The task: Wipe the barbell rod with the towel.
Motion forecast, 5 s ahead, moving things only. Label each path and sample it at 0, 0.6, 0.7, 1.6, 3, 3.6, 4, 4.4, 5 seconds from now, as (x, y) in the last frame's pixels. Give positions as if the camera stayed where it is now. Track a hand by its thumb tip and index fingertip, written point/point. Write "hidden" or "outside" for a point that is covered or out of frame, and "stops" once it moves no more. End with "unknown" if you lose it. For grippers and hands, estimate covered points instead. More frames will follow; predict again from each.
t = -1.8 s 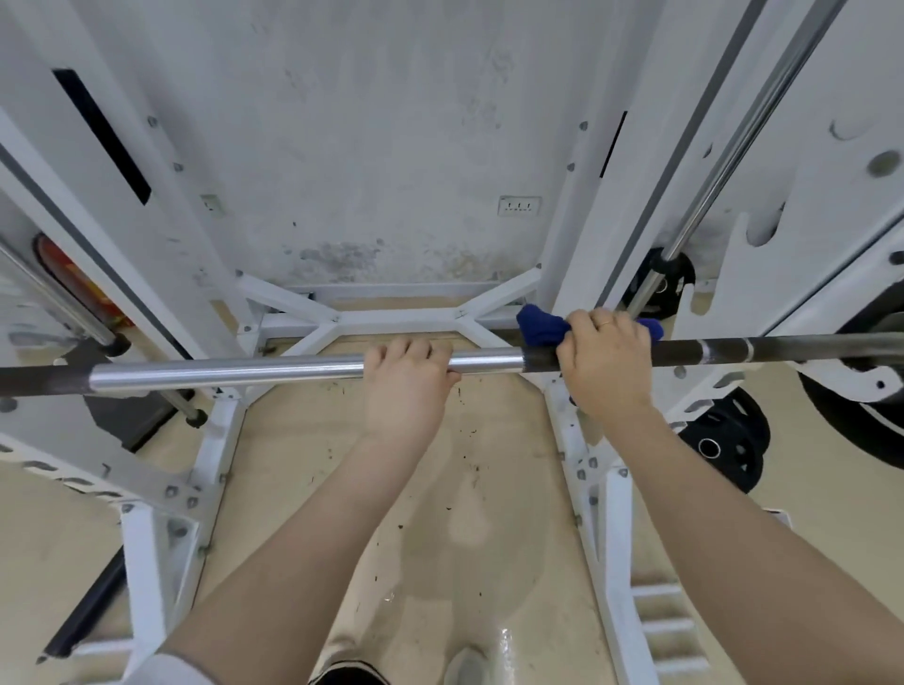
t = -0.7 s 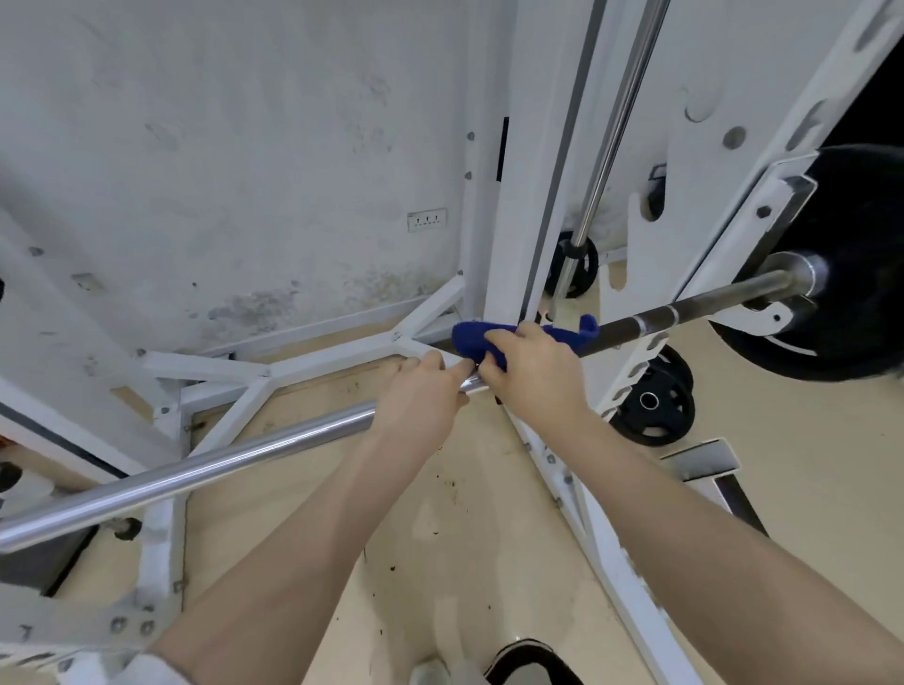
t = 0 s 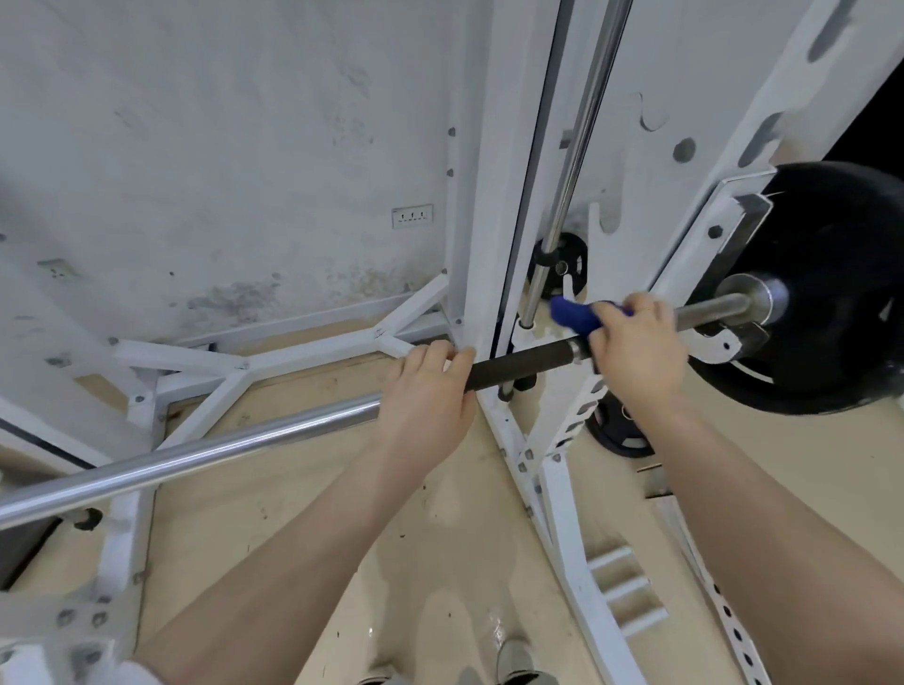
blue towel: (585, 315) (627, 305) (581, 320) (419, 367) (456, 359) (644, 306) (658, 298) (593, 321) (480, 340)
left hand: (466, 384)/(466, 348) (495, 399)/(505, 365) (500, 396)/(507, 364) (377, 382)/(391, 368) (416, 402)/(403, 364) (532, 366)/(544, 335) (534, 370)/(538, 350) (532, 359)/(531, 330) (390, 402)/(383, 385)
right hand: (604, 326)/(603, 312) (645, 308)/(640, 295) (598, 340)/(592, 327) (417, 374)/(420, 362) (461, 379)/(462, 347) (658, 325)/(655, 298) (667, 308)/(668, 291) (600, 333)/(595, 310) (414, 363)/(393, 370)

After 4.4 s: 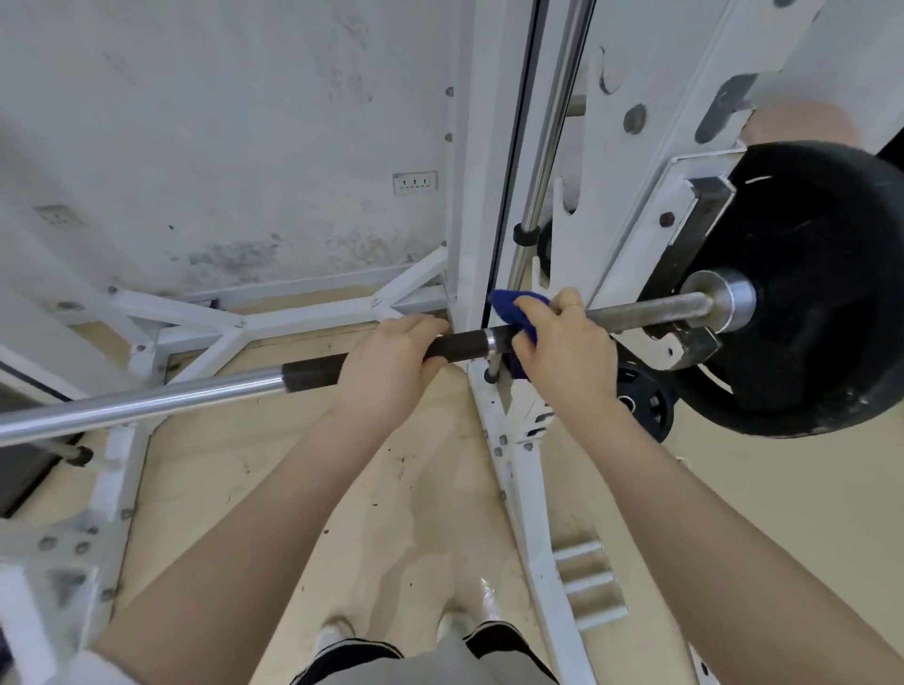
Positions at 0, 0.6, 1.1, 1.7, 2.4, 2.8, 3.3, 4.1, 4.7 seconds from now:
blue towel: (518, 311) (383, 322) (331, 374) (375, 394) (392, 413) (515, 382) (548, 374) (560, 301) (512, 312)
left hand: (438, 348)/(444, 316) (276, 381)/(275, 362) (275, 376)/(285, 357) (277, 375)/(293, 362) (337, 366)/(341, 339) (473, 349)/(494, 306) (473, 379)/(483, 348) (480, 357)/(468, 323) (494, 339)/(478, 286)
right hand: (522, 326)/(524, 298) (307, 341)/(291, 347) (345, 336)/(324, 345) (402, 383)/(383, 376) (400, 350)/(381, 358) (537, 364)/(514, 349) (574, 341)/(559, 355) (584, 302)/(582, 291) (526, 336)/(517, 304)

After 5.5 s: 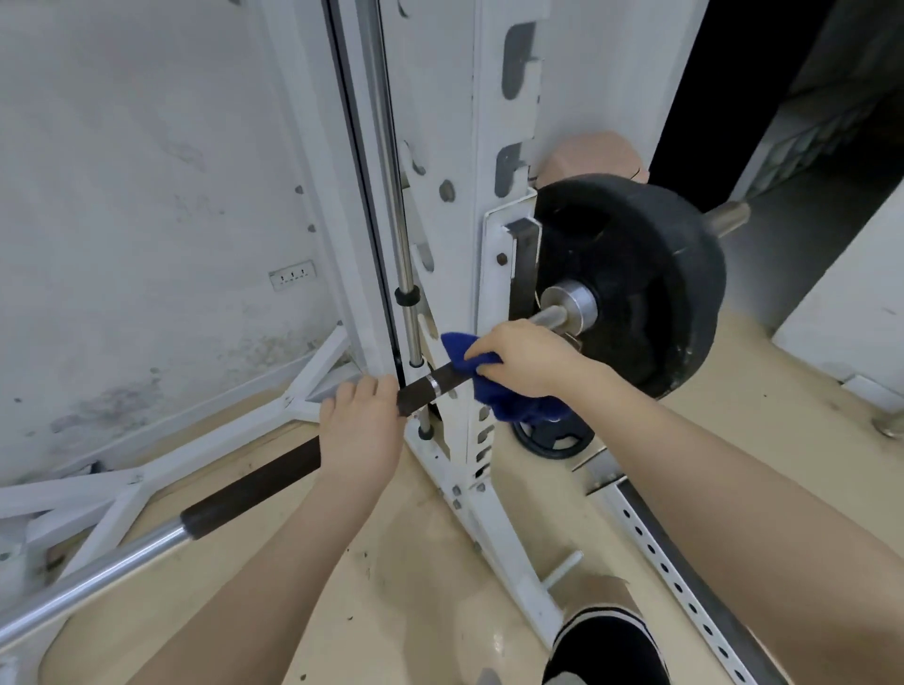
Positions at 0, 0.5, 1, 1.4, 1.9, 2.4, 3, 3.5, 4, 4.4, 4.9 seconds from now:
blue towel: (497, 381) (674, 190) (666, 232) (672, 225) (706, 234) (734, 240) (752, 228) (711, 263) (650, 231) (646, 232) (686, 295)
left hand: (400, 404)/(388, 391) (614, 290)/(609, 263) (725, 228)/(691, 207) (702, 268)/(664, 230) (716, 268)/(693, 231) (680, 268)/(665, 246) (682, 254)/(670, 230) (722, 255)/(708, 185) (705, 270)/(685, 179) (708, 273)/(691, 181) (704, 235)/(675, 193)
right hand: (481, 361)/(468, 365) (694, 135)/(676, 129) (673, 240)/(649, 237) (681, 217)/(673, 216) (706, 207)/(703, 211) (744, 207)/(729, 202) (707, 222)/(694, 212) (655, 260)/(641, 247) (651, 266)/(636, 249) (656, 270)/(638, 251) (679, 271)/(662, 265)

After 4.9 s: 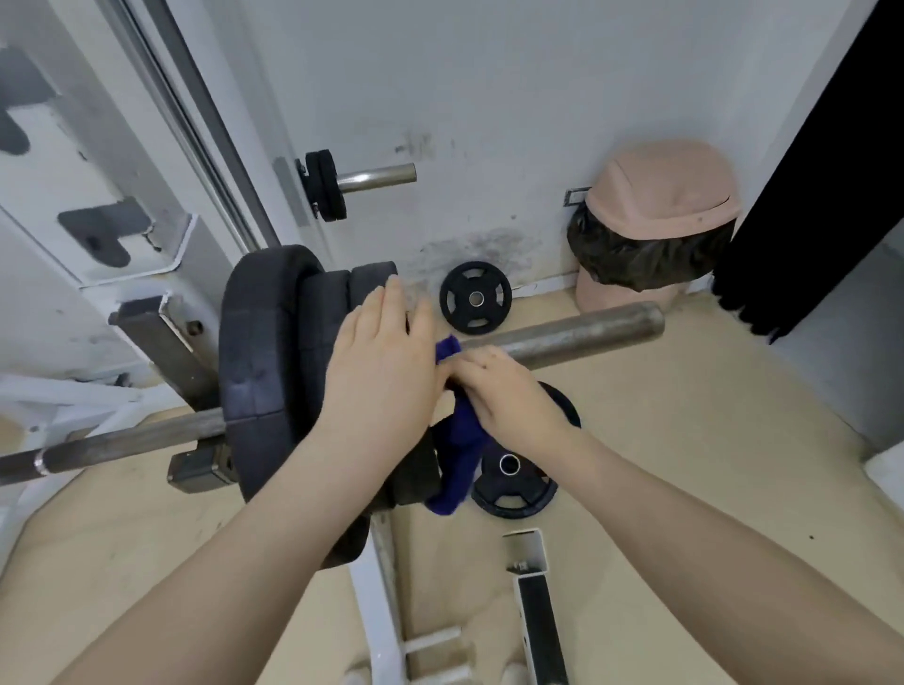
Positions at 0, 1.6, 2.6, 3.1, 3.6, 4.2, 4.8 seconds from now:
blue towel: (458, 431) (498, 444) (605, 370) (617, 299) (609, 371) (609, 381) (563, 402)
left hand: (445, 366)/(420, 295) (440, 346)/(415, 267) (515, 364)/(504, 296) (556, 353)/(546, 320) stops
right hand: (465, 394)/(439, 380) (506, 396)/(518, 395) (612, 329)/(597, 310) (633, 325)/(607, 297) (579, 312)/(569, 311) (613, 385)/(591, 392) (583, 363)/(580, 359)

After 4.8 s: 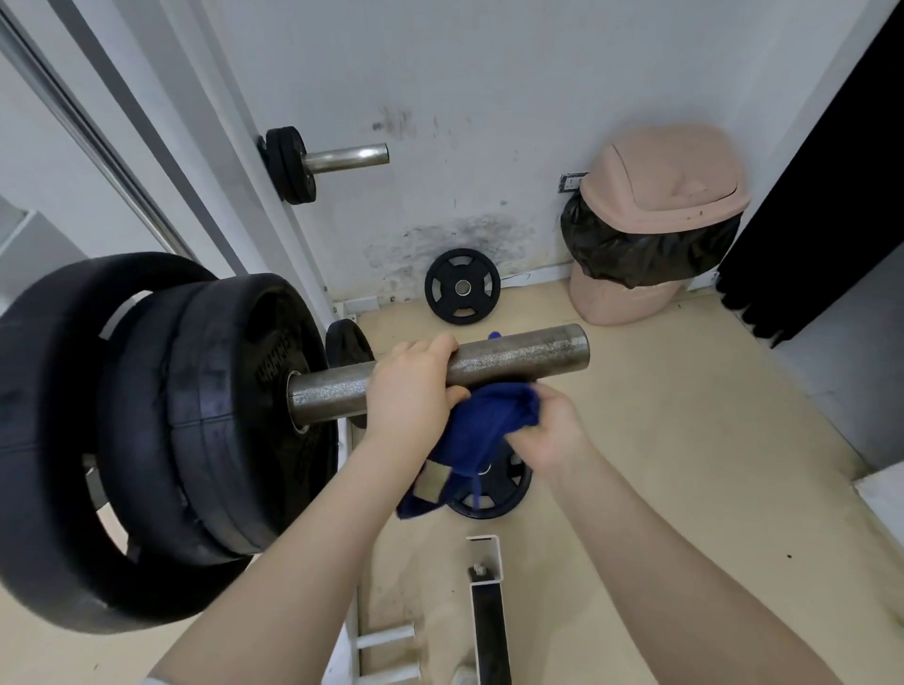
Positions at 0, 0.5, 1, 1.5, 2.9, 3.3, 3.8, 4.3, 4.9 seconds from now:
blue towel: (473, 435) (433, 416) (370, 442) (509, 382) outside outside outside outside outside
left hand: (467, 380)/(450, 345) (397, 372)/(408, 346) (341, 406)/(343, 371) (329, 419)/(371, 378) outside outside outside outside outside
right hand: (500, 392)/(498, 386) (453, 401)/(444, 398) (361, 418)/(338, 410) (505, 354)/(521, 321) outside outside outside outside outside

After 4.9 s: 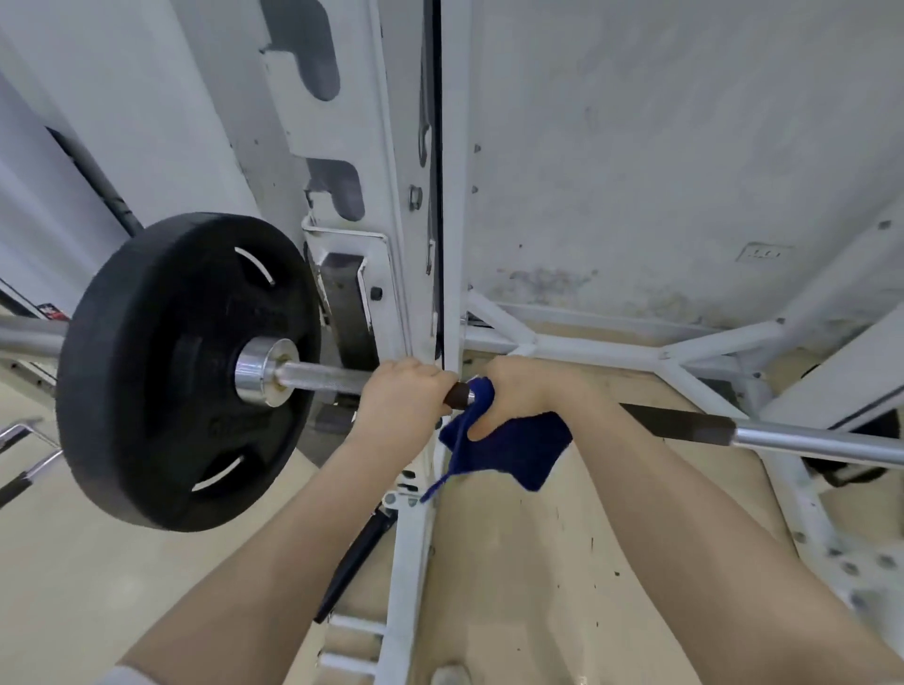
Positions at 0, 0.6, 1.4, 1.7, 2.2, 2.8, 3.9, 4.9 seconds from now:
blue towel: (508, 438) (516, 462) (538, 433) (572, 419) (605, 428) (623, 417) (553, 430) (480, 430)
left hand: (435, 416)/(438, 402) (450, 389)/(451, 377) (452, 390)/(453, 381) (447, 395)/(453, 381) (496, 419)/(506, 402) (521, 437)/(537, 406) (491, 403)/(500, 381) (436, 386)/(436, 376)
right hand: (466, 435)/(481, 418) (499, 427)/(507, 415) (508, 385)/(549, 414) (602, 367)/(617, 407) (622, 380)/(639, 422) (627, 396)/(639, 421) (546, 358)/(563, 402) (462, 374)/(475, 406)

